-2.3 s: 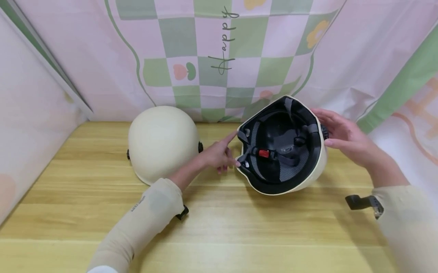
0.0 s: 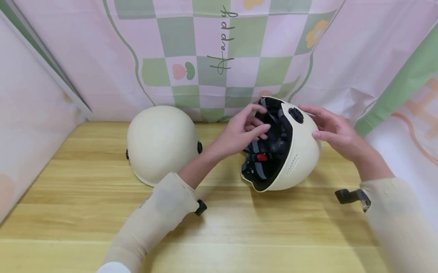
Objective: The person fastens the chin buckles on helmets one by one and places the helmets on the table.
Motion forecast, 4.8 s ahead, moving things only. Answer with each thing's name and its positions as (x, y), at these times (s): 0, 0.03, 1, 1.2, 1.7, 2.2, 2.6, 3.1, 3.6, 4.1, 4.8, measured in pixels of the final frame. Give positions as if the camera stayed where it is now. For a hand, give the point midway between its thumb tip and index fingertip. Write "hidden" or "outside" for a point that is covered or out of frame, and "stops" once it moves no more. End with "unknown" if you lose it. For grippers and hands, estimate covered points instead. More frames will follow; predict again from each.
cream helmet with red buckle: (283, 145) (282, 145) (282, 146) (281, 146) (287, 145) (291, 144) (283, 144) (281, 145) (278, 146) (272, 148) (266, 150)
left hand: (278, 120) (281, 117) (303, 114) (301, 112) (290, 107) (271, 107) (259, 109) (253, 113) (248, 116) (257, 128) (254, 136)
right hand: (315, 121) (315, 121) (315, 121) (314, 121) (322, 123) (331, 135) (326, 142) (324, 143) (322, 143) (317, 144) (309, 143)

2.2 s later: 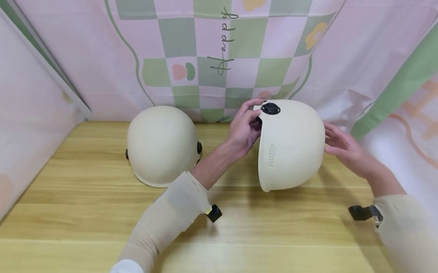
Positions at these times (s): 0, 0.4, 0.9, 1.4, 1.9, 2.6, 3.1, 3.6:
cream helmet with red buckle: (290, 144) (282, 144) (280, 145) (277, 146) (271, 148) (265, 150) (263, 154) (262, 154)
left hand: (271, 107) (258, 109) (253, 114) (248, 116) (257, 128) (254, 137) (251, 142) (249, 143)
right hand: (329, 136) (324, 142) (323, 144) (321, 143) (316, 145) (308, 144) (304, 144) (301, 144)

